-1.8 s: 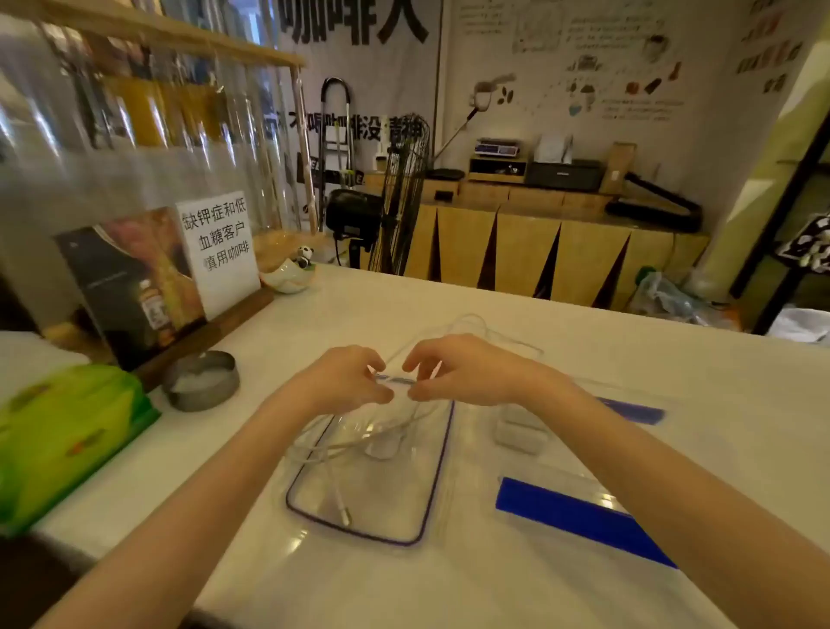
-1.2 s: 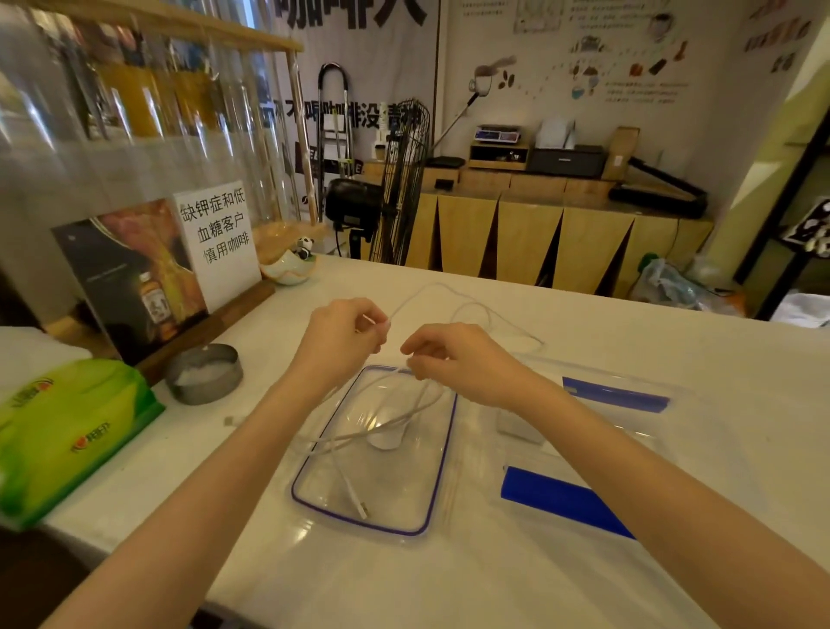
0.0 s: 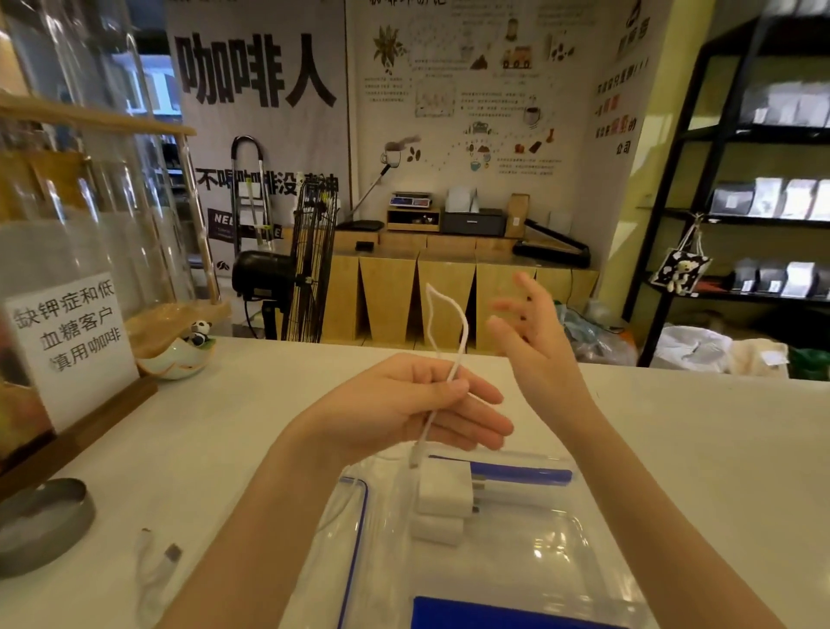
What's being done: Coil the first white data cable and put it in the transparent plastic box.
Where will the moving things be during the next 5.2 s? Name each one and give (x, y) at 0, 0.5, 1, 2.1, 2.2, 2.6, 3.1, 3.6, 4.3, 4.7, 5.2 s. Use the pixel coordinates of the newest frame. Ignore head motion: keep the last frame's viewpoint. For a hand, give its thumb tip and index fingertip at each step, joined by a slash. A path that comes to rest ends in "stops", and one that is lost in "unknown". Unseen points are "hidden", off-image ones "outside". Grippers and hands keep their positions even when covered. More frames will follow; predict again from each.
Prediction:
white data cable: (451, 344) (378, 337) (314, 332) (323, 288) (329, 302) (304, 317) (336, 343) (308, 330) (345, 286) (357, 298) (323, 303)

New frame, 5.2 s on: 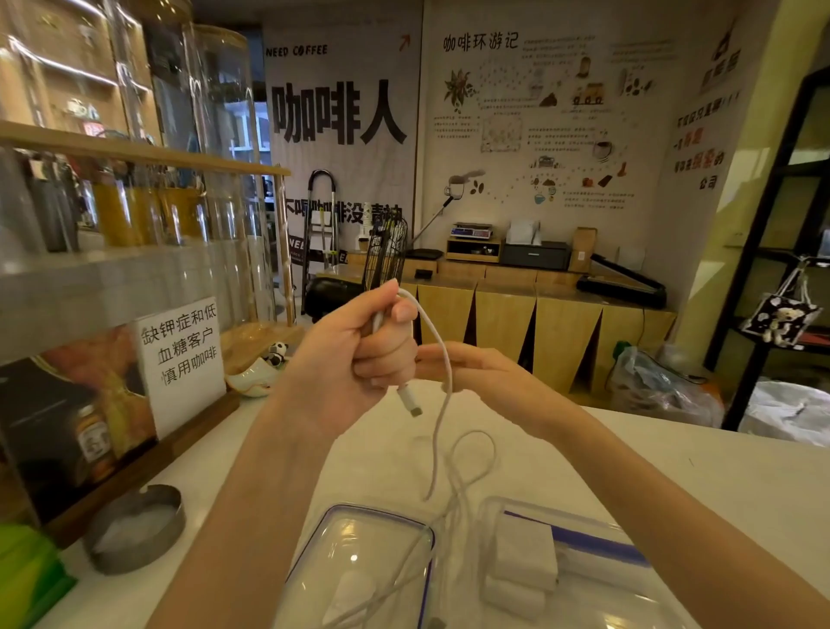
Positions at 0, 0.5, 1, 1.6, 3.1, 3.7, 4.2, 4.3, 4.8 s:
white data cable: (445, 363) (381, 376) (423, 386) (438, 368) (436, 413) (424, 400) (501, 439) (521, 443) (565, 428)
left hand: (397, 281)/(404, 320) (335, 266)/(360, 276) (431, 347)/(441, 389) unknown
right hand: (433, 379)/(403, 357) (388, 416)/(367, 422) (427, 399)/(434, 398) (442, 381)/(428, 376) (469, 370)/(446, 372) (440, 451)/(422, 447) (520, 421)/(524, 403) (536, 405)/(515, 393) (583, 392)/(559, 411)

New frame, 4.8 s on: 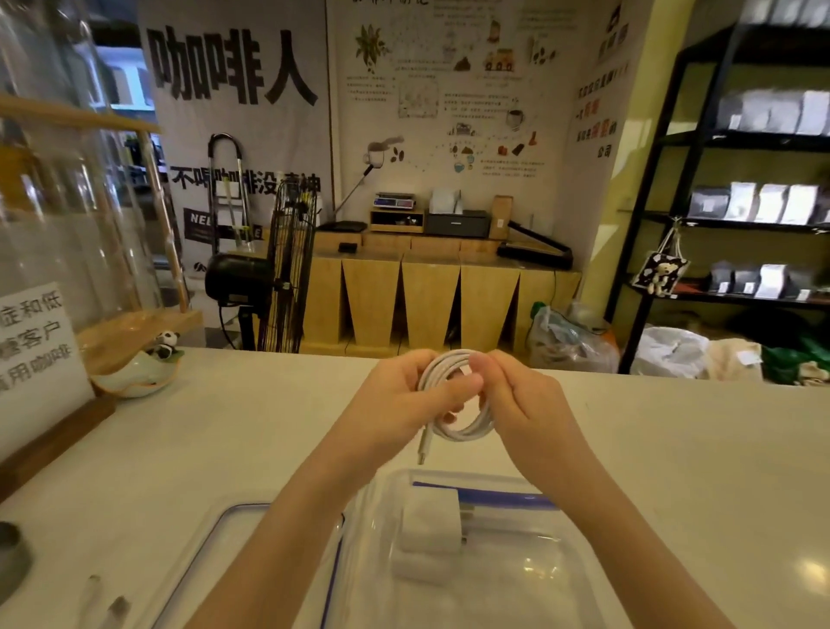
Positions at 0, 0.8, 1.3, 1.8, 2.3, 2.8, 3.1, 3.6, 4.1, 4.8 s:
white data cable: (456, 394) (475, 396) (481, 416) (464, 393) (466, 389) (453, 393) (492, 442) (543, 524) (554, 551) (554, 568)
left hand: (491, 375)/(486, 376) (461, 361)/(484, 389) (472, 383)/(478, 413) (448, 357)/(455, 401) (442, 354)/(454, 404) (432, 358)/(438, 406) (478, 399)/(478, 446) (526, 496)/(521, 537) (518, 554)/(508, 576) (519, 554)/(516, 571)
right hand: (473, 355)/(450, 377) (491, 351)/(476, 395) (509, 372)/(472, 367) (481, 365)/(471, 335) (500, 346)/(449, 381) (506, 382)/(514, 442) (529, 416)/(511, 454) (561, 507)/(564, 535) (579, 522)/(572, 524) (580, 540)/(585, 533)

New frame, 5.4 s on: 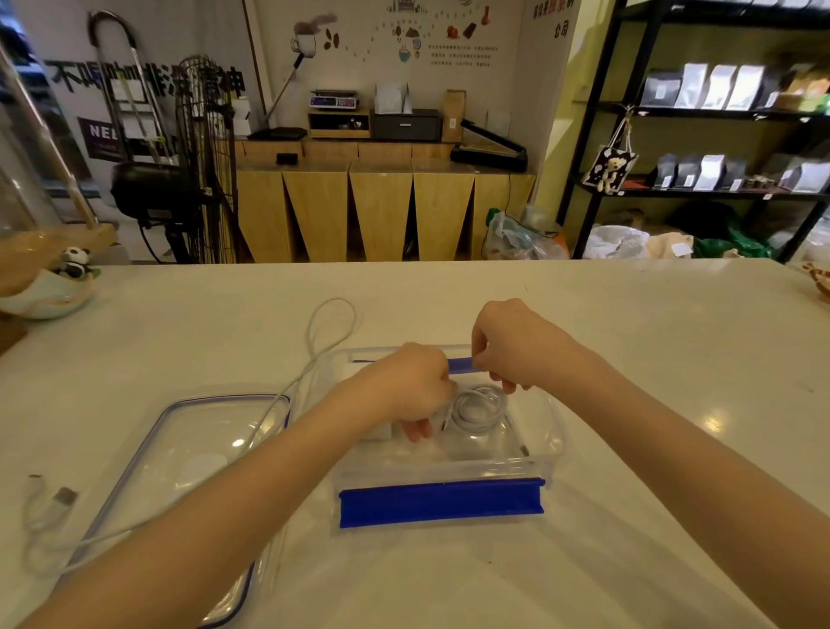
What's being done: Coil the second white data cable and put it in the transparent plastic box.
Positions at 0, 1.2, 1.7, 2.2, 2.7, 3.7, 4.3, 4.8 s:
white USB data cable: (259, 425) (202, 476) (211, 340) (348, 265) (296, 277) (253, 191) (244, 264) (283, 215)
left hand: (454, 382)/(447, 393) (199, 483)/(211, 467) (216, 371)/(212, 375) (286, 191)/(336, 216) (211, 128)/(267, 111) (224, 116)/(245, 146) (270, 197)/(289, 240) (271, 145)/(301, 188)
right hand: (487, 368)/(479, 357) (231, 444)/(225, 447) (284, 246)/(272, 246) (372, 205)/(362, 205) (308, 279)/(291, 285) (308, 190)/(279, 199) (252, 267)/(256, 281) (309, 170)/(278, 178)

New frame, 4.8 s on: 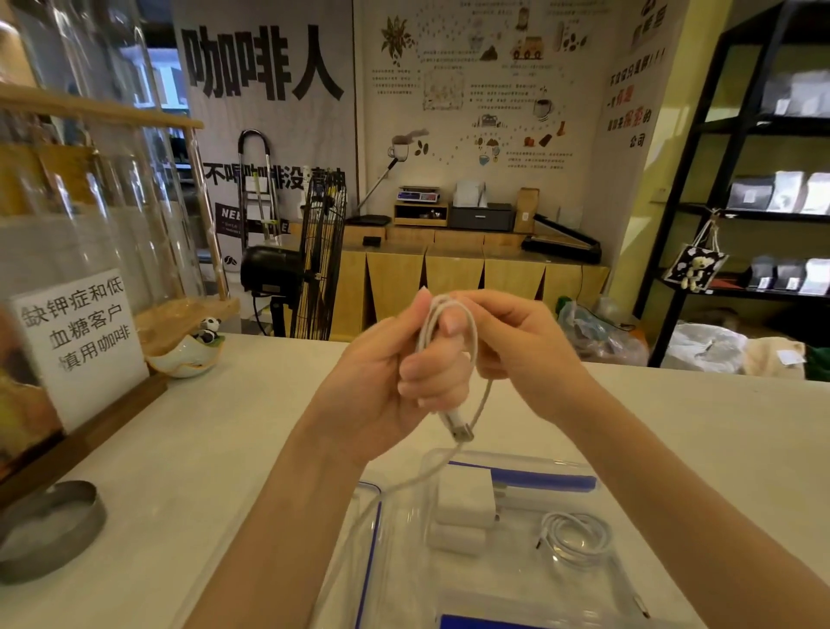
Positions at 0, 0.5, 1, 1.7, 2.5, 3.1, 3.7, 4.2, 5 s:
white USB data cable: (454, 357) (380, 370) (428, 373) (363, 325) (411, 338) (403, 369) (463, 436) (497, 425) (533, 395)
left hand: (438, 291)/(468, 334) (345, 270)/(381, 293) (453, 323)/(438, 399) (381, 285)/(405, 316) (399, 267)/(383, 317) (419, 301)/(433, 342) (490, 319)/(462, 423) (511, 330)/(551, 402) (523, 355)/(534, 389)
right hand: (457, 305)/(428, 307) (396, 404)/(365, 434) (441, 340)/(444, 344) (402, 391)/(383, 416) (458, 329)/(431, 333) (406, 420)/(412, 427) (457, 406)/(451, 406) (484, 379)/(486, 378) (528, 331)/(527, 349)

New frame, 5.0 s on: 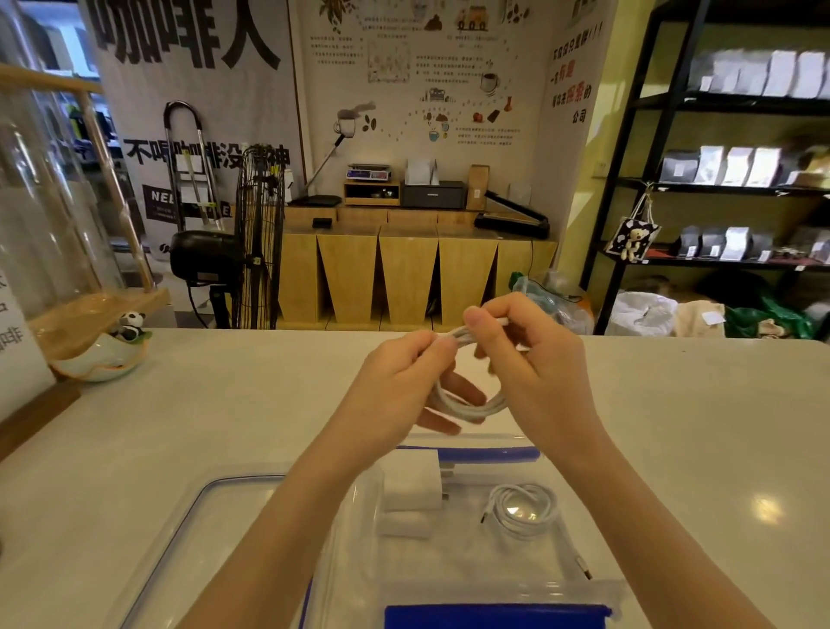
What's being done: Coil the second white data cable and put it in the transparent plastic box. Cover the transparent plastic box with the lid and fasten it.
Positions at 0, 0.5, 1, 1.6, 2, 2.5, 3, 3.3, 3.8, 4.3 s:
white USB data cable: (469, 374) (463, 407) (427, 371) (447, 357) (448, 354) (465, 376) (440, 404) (454, 485) (458, 547) (476, 560)
left hand: (459, 333)/(470, 367) (463, 367)/(461, 399) (423, 334)/(444, 351) (437, 322)/(457, 329) (438, 313)/(456, 337) (458, 341)/(466, 365) (448, 373)/(452, 383) (468, 457)/(462, 457) (454, 566)/(477, 540) (460, 570)/(474, 573)
right hand: (461, 307)/(462, 325) (475, 308)/(472, 345) (442, 353)/(427, 350) (451, 336)/(445, 321) (458, 323)/(432, 325) (518, 287)/(468, 379) (460, 369)/(458, 415) (470, 466)/(462, 486) (466, 567)/(444, 538) (480, 572)/(454, 561)

